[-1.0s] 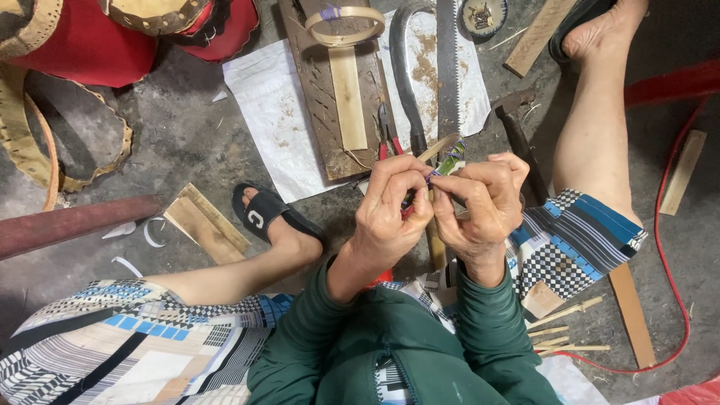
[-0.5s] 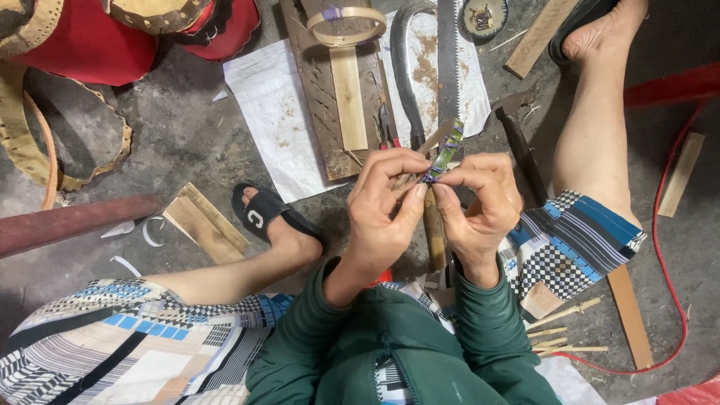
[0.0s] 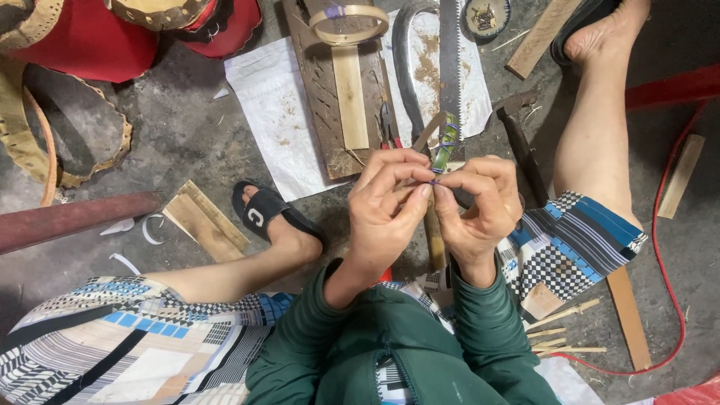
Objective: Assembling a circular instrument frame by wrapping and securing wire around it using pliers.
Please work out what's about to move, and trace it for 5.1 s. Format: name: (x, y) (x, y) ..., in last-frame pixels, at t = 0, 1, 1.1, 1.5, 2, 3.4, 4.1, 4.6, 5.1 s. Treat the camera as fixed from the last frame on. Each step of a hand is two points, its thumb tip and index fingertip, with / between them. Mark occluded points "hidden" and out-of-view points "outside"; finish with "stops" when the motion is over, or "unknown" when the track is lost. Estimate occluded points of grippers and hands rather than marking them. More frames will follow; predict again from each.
green bamboo ring wrapped with purple wire: (435, 160) (435, 161) (436, 161) (439, 166) (439, 165) (437, 163) (439, 168) (428, 173) (433, 171)
left hand: (426, 185)/(430, 175) (446, 190)/(435, 175) (443, 186)/(436, 179) (418, 178)/(420, 182) (422, 178)/(424, 182) (427, 182)/(431, 185) (422, 180)/(426, 177) (417, 177)/(423, 177) (426, 183)/(435, 175)

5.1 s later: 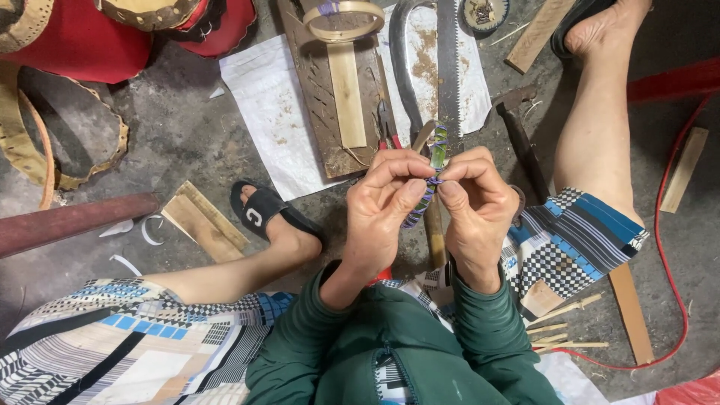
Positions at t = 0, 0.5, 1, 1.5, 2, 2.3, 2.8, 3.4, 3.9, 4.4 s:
green bamboo ring wrapped with purple wire: (430, 169) (433, 165) (429, 165) (419, 160) (437, 168) (439, 172) (434, 182) (440, 172) (423, 170) (384, 174)
left hand: (423, 181)/(432, 173) (425, 181)/(430, 176) (425, 186)/(425, 178) (411, 181)/(417, 179) (425, 181)/(430, 184) (425, 182)/(432, 186) (414, 192)/(418, 188) (420, 185)/(425, 184) (406, 190)/(417, 186) (316, 143)/(318, 143)
right hand: (439, 176)/(441, 177) (434, 179)/(438, 181) (432, 179)/(434, 183) (426, 179)/(432, 181) (433, 178)/(438, 179) (435, 188)/(439, 185) (449, 195)/(454, 190) (440, 189)/(441, 189) (437, 194)/(440, 195) (475, 169)/(470, 94)

